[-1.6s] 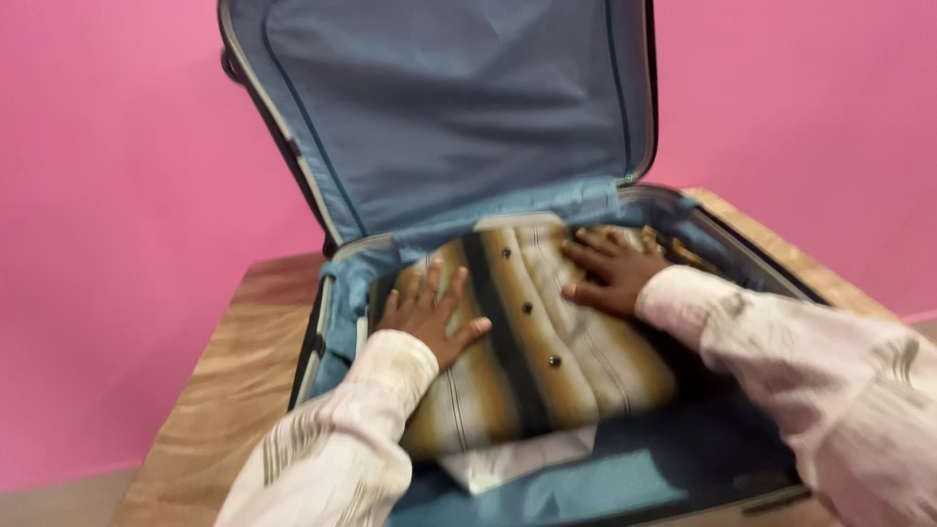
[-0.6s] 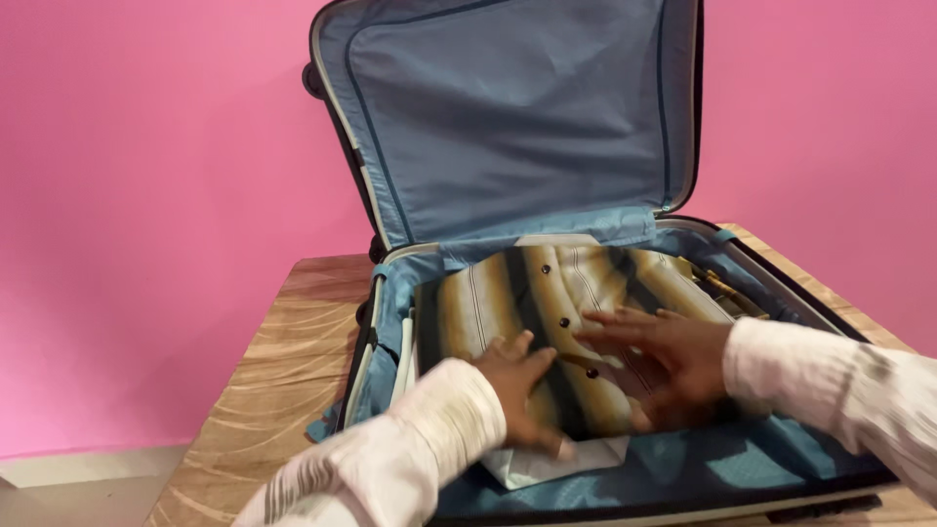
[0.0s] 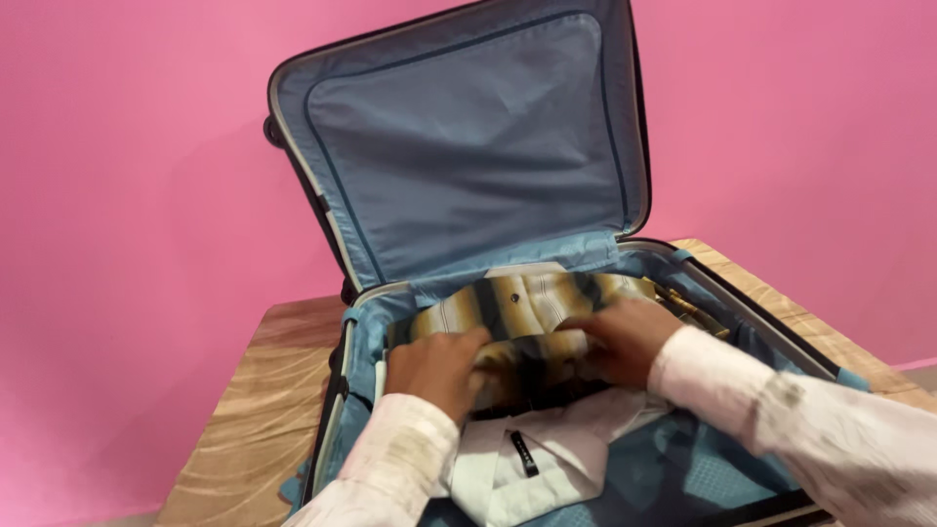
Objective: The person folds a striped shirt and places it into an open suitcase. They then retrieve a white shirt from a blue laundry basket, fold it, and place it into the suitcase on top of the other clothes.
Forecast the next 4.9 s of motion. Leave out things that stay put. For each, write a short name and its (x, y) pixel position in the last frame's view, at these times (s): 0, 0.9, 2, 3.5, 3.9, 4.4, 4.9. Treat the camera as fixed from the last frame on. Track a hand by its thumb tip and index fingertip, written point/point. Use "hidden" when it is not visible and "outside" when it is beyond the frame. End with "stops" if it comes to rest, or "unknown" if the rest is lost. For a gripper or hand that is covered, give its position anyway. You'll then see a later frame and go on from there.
brown, black and white striped shirt: (530, 337) (501, 314) (523, 213) (545, 362) (520, 345) (522, 338) (537, 339)
left hand: (474, 377)/(479, 345) (418, 323)/(414, 285) (419, 187)/(425, 143) (391, 358)/(391, 336) (406, 359)/(391, 340) (402, 339)/(401, 317) (421, 361)/(394, 331)
right hand: (590, 365)/(555, 326) (521, 330)/(502, 292) (590, 75)/(612, 81) (469, 309)/(457, 286) (432, 316)/(429, 289) (440, 303)/(436, 298) (444, 313)/(431, 299)

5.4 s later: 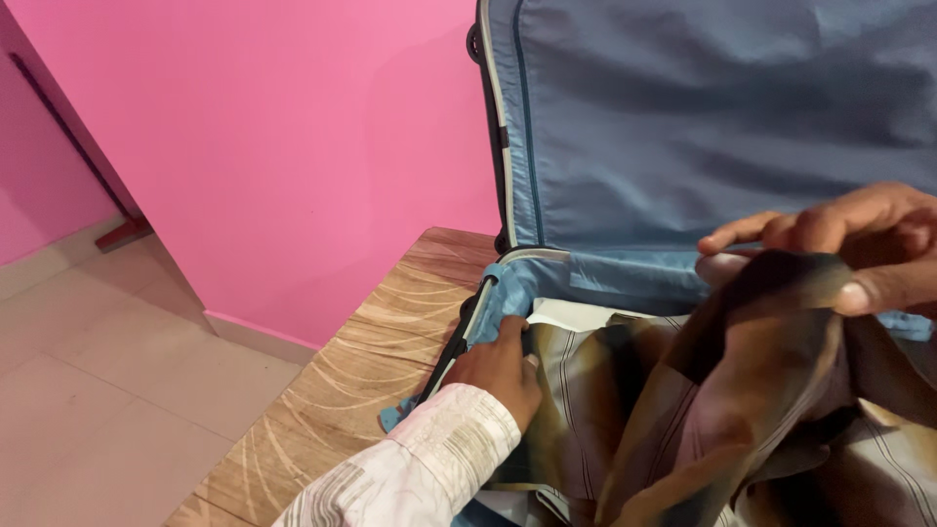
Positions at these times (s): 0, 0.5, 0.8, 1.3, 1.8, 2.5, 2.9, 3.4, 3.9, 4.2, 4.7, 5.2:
brown, black and white striped shirt: (725, 410) (714, 412) (715, 410) (724, 410) (727, 423) (724, 433) (729, 419) (737, 401) (725, 420) (721, 410) (718, 423) (726, 423)
left hand: (536, 365)/(515, 327) (553, 373)/(503, 329) (554, 370)/(530, 339) (547, 400)/(532, 346) (556, 361)/(569, 335) (573, 356)/(567, 362) (571, 335)/(579, 347) (584, 361)/(577, 345) (613, 369)/(510, 328) (596, 336)/(548, 314) (593, 388)/(551, 377) (606, 410)/(572, 388)
right hand: (821, 297)/(803, 298) (820, 307)/(802, 311) (815, 309)/(802, 309) (806, 302)/(785, 303) (788, 290)/(765, 290) (783, 304)/(760, 305) (788, 279)/(765, 278) (784, 280)/(758, 281) (790, 298)/(762, 295) (774, 305)/(750, 305) (774, 312)/(748, 314) (770, 311)/(745, 317)

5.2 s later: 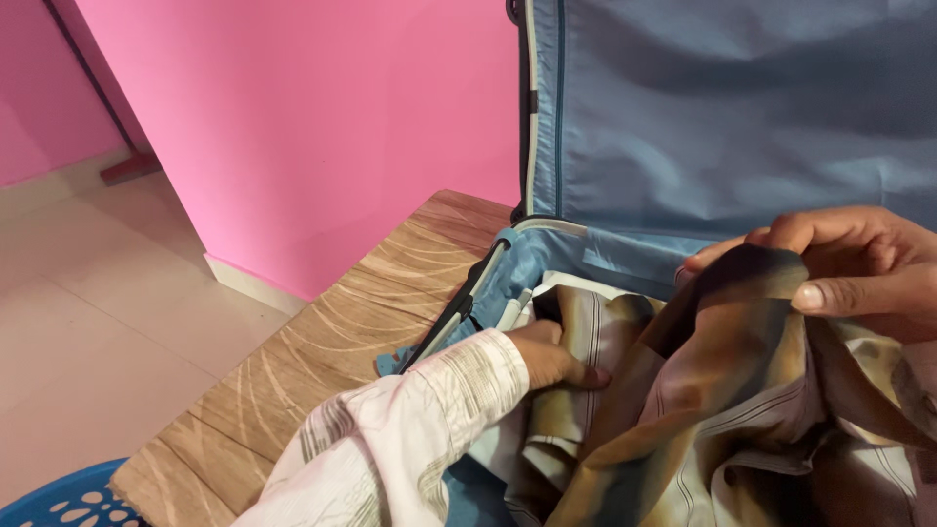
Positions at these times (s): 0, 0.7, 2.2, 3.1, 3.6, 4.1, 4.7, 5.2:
brown, black and white striped shirt: (725, 403) (684, 398) (708, 411) (728, 388) (724, 390) (712, 398) (709, 421) (719, 419)
left hand: (605, 381)/(572, 360) (541, 271)/(530, 296) (573, 257)/(556, 246) (604, 266)/(584, 237) (582, 284)/(558, 255) (583, 283)/(546, 254) (589, 267)/(569, 271) (599, 284)/(596, 288)
right hand: (789, 294)/(763, 298) (636, 256)/(627, 210) (826, 303)/(842, 293) (896, 346)/(901, 332) (903, 337)/(914, 344) (868, 333)/(911, 342) (841, 347)/(911, 344) (826, 343)/(882, 331)

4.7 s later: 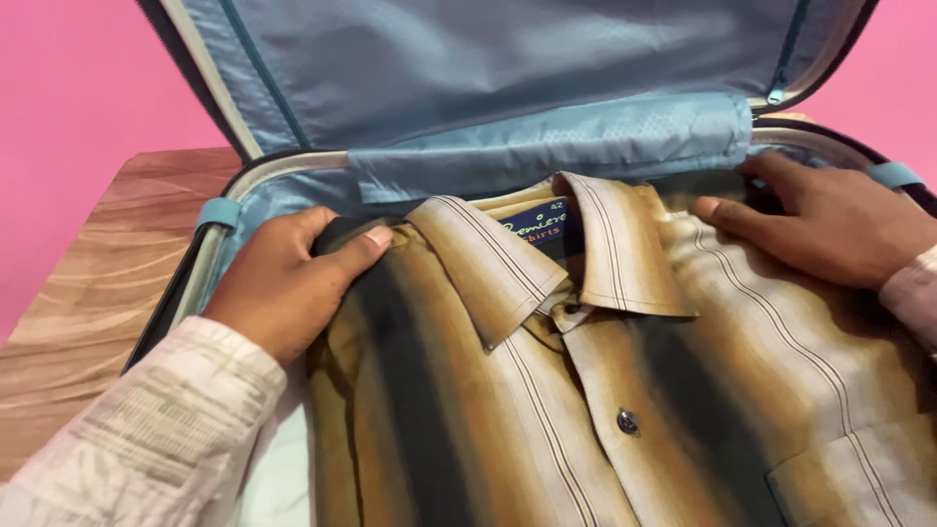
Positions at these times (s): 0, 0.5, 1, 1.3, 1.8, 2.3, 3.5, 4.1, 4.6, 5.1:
brown, black and white striped shirt: (608, 373) (619, 370) (621, 346) (624, 346) (629, 340) (601, 325) (677, 331) (784, 339) (796, 242) (680, 299)
left hand: (385, 236)/(365, 243) (409, 261)/(413, 256) (427, 302)/(432, 245) (422, 309)/(418, 248) (420, 303)/(408, 252) (364, 206)/(390, 203) (557, 321)/(601, 241) (674, 262)/(717, 131) (626, 230)/(569, 160) (485, 259)/(499, 268)
right hand: (708, 214)/(761, 180) (694, 216)/(734, 175) (751, 220)/(754, 210) (731, 259)/(739, 182) (724, 230)/(737, 177) (751, 169)/(739, 144) (654, 315)/(631, 149) (738, 212)/(724, 101) outside (828, 248)/(847, 261)

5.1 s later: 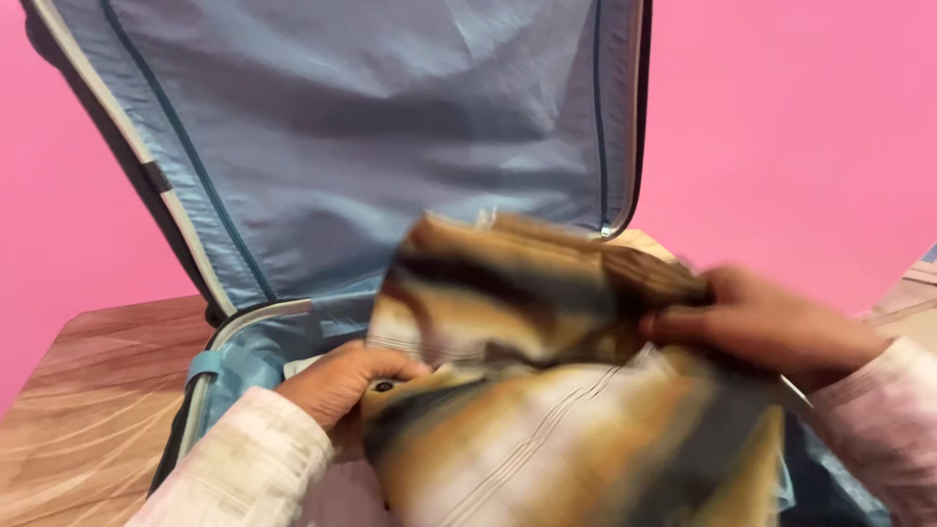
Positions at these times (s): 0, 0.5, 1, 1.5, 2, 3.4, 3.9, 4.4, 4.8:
brown, black and white striped shirt: (571, 373) (570, 391) (508, 412) (508, 432) (678, 419) outside outside outside outside
left hand: (423, 368)/(435, 374) (490, 421)/(485, 352) outside outside/(633, 501) (372, 427)/(389, 479) outside outside outside outside/(292, 481)
right hand: (653, 320)/(670, 327) (608, 299)/(615, 292) (592, 280)/(591, 268) (591, 294)/(588, 279) outside (892, 502)/(923, 460) outside outside/(902, 504) outside/(838, 490)

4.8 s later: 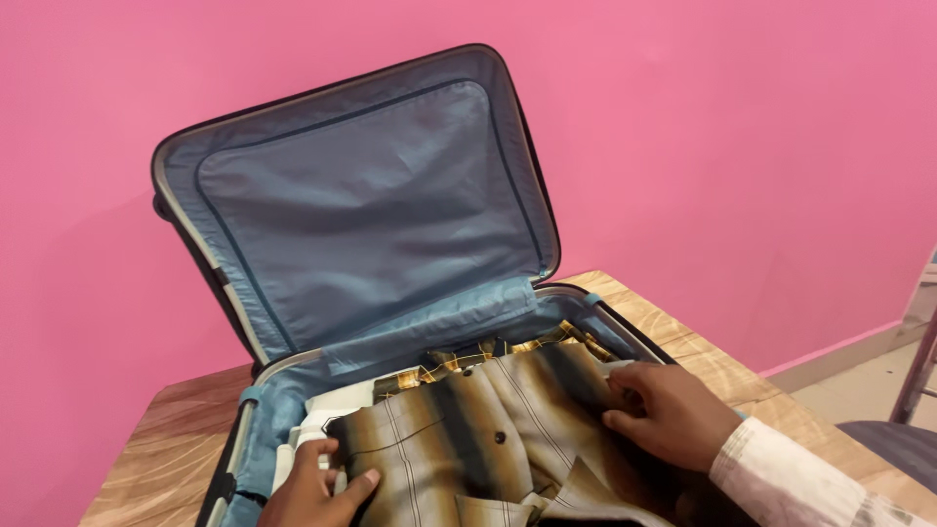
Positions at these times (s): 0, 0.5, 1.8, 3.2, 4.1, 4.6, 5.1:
brown, black and white striped shirt: (498, 446) (497, 438) (498, 435) (529, 446) (526, 457) (535, 448) (518, 464)
left hand: (376, 469)/(328, 443) (352, 463)/(335, 437) (342, 463)/(334, 438) (348, 504)/(365, 498) (377, 486)/(382, 492) (342, 430)/(365, 446) (366, 474)/(355, 422)
right hand: (616, 422)/(627, 400) (611, 401)/(631, 402) (609, 396)/(632, 393) outside outside/(374, 496) outside (602, 391)/(609, 382)

